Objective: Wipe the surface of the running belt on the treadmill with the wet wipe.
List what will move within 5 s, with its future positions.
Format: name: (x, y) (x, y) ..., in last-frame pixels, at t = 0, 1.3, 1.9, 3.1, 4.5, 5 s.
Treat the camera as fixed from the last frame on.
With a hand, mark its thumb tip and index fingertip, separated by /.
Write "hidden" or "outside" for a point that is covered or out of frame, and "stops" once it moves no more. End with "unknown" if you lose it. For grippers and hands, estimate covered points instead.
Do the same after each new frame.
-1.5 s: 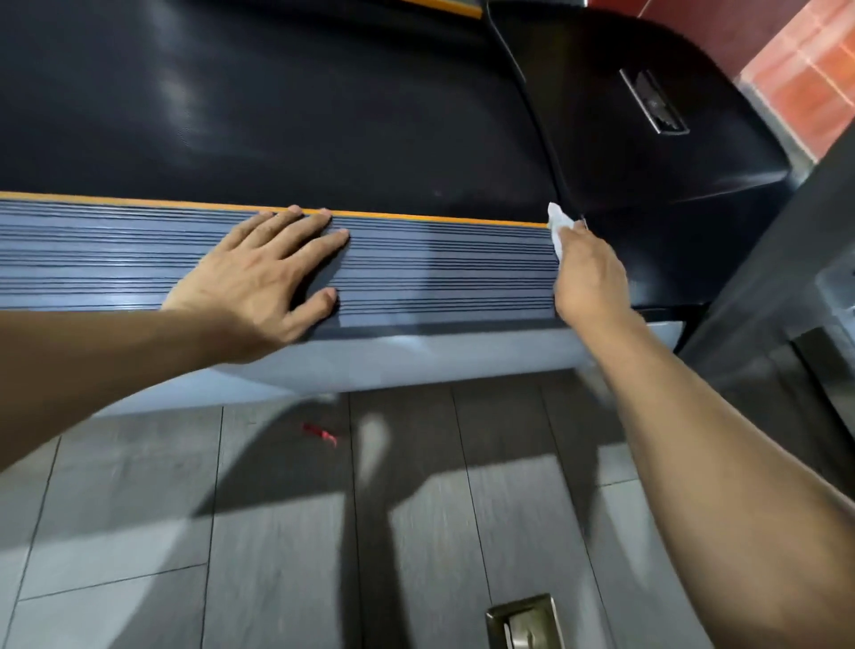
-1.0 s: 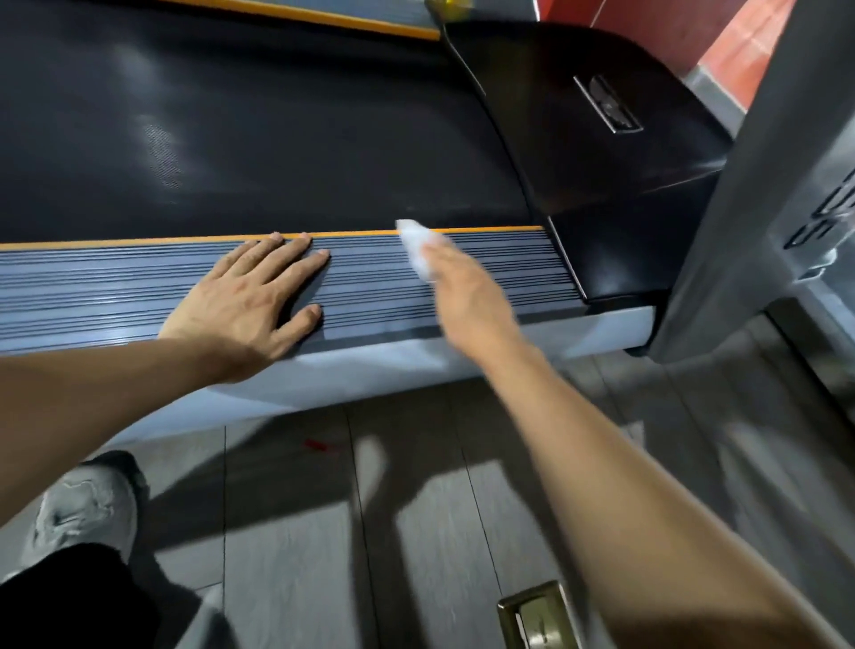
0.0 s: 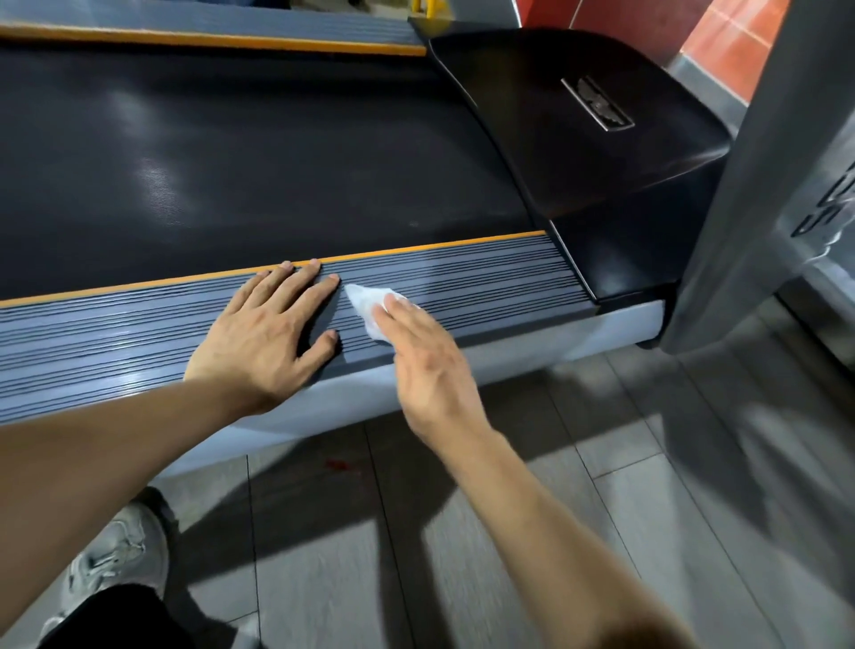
white wet wipe: (373, 308) (394, 271) (423, 246) (314, 302) (257, 277) (270, 291)
left hand: (333, 330)/(327, 278) (315, 317)/(307, 268) (316, 318)/(307, 267) (127, 429)/(137, 347) (46, 469)/(56, 364) (36, 474)/(56, 363)
right hand: (402, 345)/(378, 305) (428, 304)/(405, 259) (447, 278)/(425, 234) (345, 336)/(331, 298) (276, 290)/(269, 251) (302, 308)/(274, 295)

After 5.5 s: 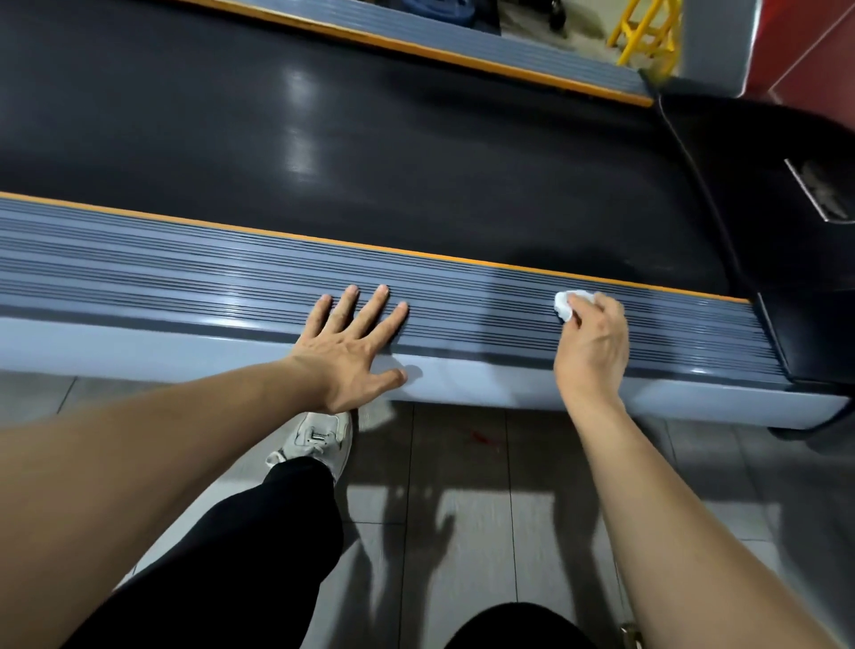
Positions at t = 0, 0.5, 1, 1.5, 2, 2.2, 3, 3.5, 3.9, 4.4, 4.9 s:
white wet wipe: (570, 302) (408, 261) (486, 275) (529, 318) (410, 317) (497, 333) (269, 249) (343, 291) (195, 282) (218, 286) (285, 245)
left hand: (408, 370)/(405, 299) (328, 336)/(329, 270) (331, 338)/(324, 273) (296, 328)/(299, 273) (299, 327)/(301, 270) (296, 326)/(298, 271) (145, 301)/(146, 251) (152, 297)/(143, 245) (111, 305)/(118, 254) (50, 320)/(51, 263) (45, 317)/(33, 263)
right hand: (579, 322)/(574, 303) (395, 287)/(382, 288) (468, 295)/(460, 287) (509, 346)/(505, 314) (391, 358)/(391, 318) (481, 365)/(475, 327) (258, 276)/(236, 284) (315, 301)/(311, 289) (186, 326)/(167, 294) (199, 325)/(186, 294) (270, 269)/(259, 263)

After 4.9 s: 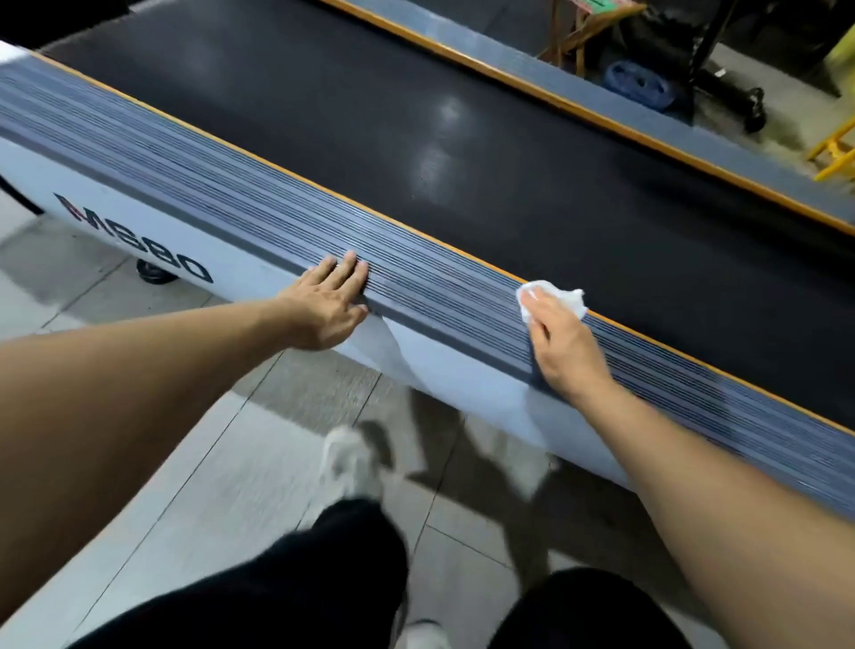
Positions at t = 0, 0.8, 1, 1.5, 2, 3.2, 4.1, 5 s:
white wet wipe: (550, 300) (478, 249) (381, 219) (432, 289) (324, 239) (354, 248) (298, 175) (157, 152)
left hand: (366, 303)/(363, 259) (250, 276)/(255, 222) (248, 277)/(252, 217) (242, 275)/(259, 218) (196, 244)/(220, 197) (141, 228)/(168, 178) (60, 211)/(88, 143) (54, 200)/(73, 134)
right hand: (532, 316)/(518, 306) (466, 273)/(450, 259) (371, 251)/(354, 231) (405, 308)/(404, 283) (307, 271)/(305, 241) (326, 272)/(339, 248) (273, 190)/(280, 177) (148, 179)/(144, 152)

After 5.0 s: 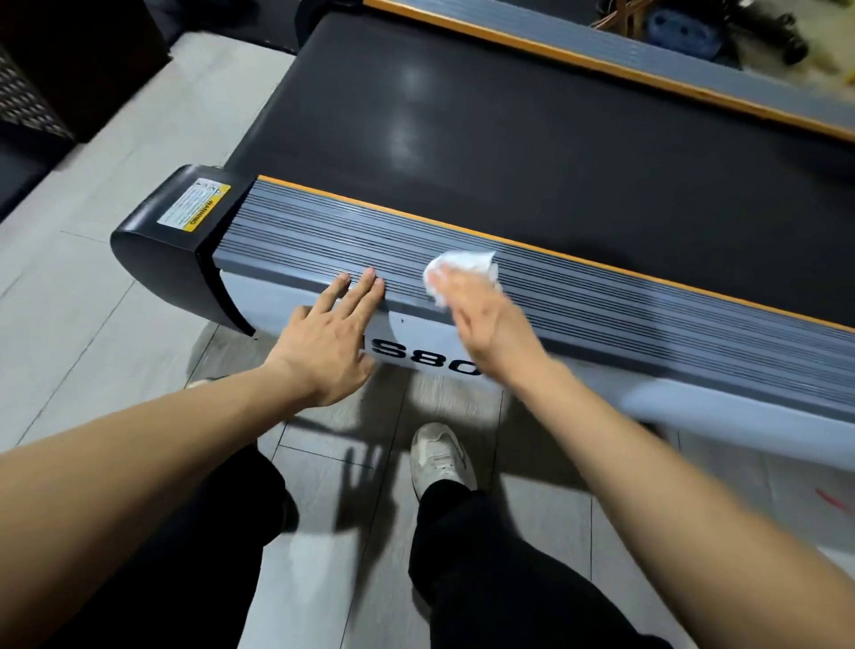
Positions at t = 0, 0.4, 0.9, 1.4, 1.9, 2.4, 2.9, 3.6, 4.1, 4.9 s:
white wet wipe: (462, 272) (430, 281) (402, 248) (395, 204) (349, 206) (324, 184) (270, 172) (256, 209) (330, 254) (354, 235)
left hand: (377, 347)/(377, 272) (357, 343)/(371, 271) (315, 342)/(342, 271) (323, 334)/(305, 260) (291, 326)/(288, 265) (262, 330)/(268, 266) (247, 321)/(245, 264) (183, 242)/(185, 215) stops
right hand: (463, 303)/(440, 273) (422, 324)/(400, 290) (402, 286)/(374, 277) (394, 230)/(376, 217) (345, 236)/(325, 235) (321, 210)/(299, 204) (269, 198)/(248, 188) (265, 248)/(236, 238) (345, 301)/(304, 275) (341, 268)/(324, 243)

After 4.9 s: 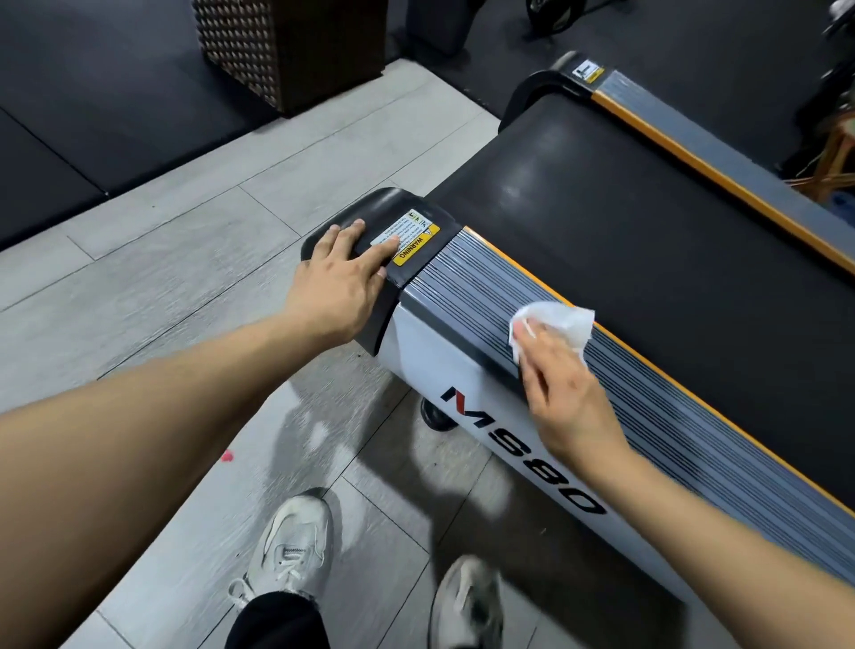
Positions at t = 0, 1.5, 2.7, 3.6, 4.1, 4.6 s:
white wet wipe: (553, 329) (401, 217) (320, 196) (377, 179) (370, 185) (323, 234)
left hand: (383, 267)/(393, 238) (367, 241)/(341, 230) (270, 236)/(280, 230) (375, 198)/(394, 184) (365, 200)/(388, 182) (323, 229)/(341, 237)
right hand: (525, 356)/(514, 321) (416, 254)/(380, 234) (338, 219)/(311, 228) (390, 220)/(404, 199) (389, 220)/(395, 206) (382, 219)/(388, 204)

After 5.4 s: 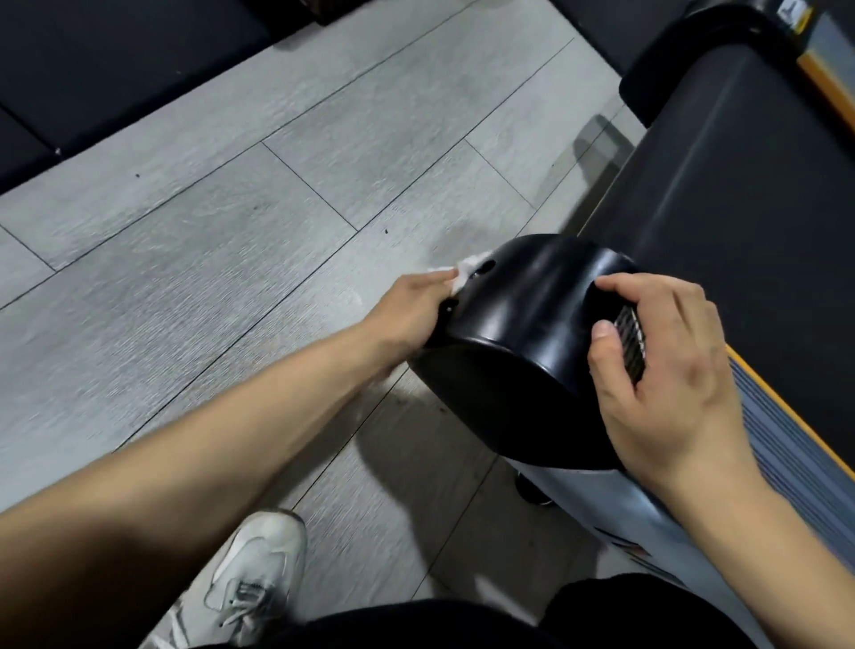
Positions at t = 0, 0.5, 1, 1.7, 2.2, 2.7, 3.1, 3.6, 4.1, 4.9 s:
white wet wipe: (465, 270) (657, 269) (560, 285) (505, 450) (561, 416) (467, 422) (425, 322) (673, 356) (800, 432) (802, 440)
left hand: (461, 287)/(477, 286) (655, 339)/(678, 289) (578, 326)/(561, 267) (539, 451)/(485, 420) (627, 414)/(549, 392) (495, 407)/(451, 387) (438, 343)/(447, 321) (684, 439)/(675, 365) (767, 487)/(788, 465) (733, 403)/(732, 337)
right hand: (611, 325)/(606, 286) (669, 328)/(698, 288) (687, 354)/(646, 313) (685, 355)/(654, 316) (683, 352)/(653, 311) (684, 351)/(656, 314) (679, 352)/(653, 314) (764, 325)/(741, 286) outside (787, 499)/(787, 479)

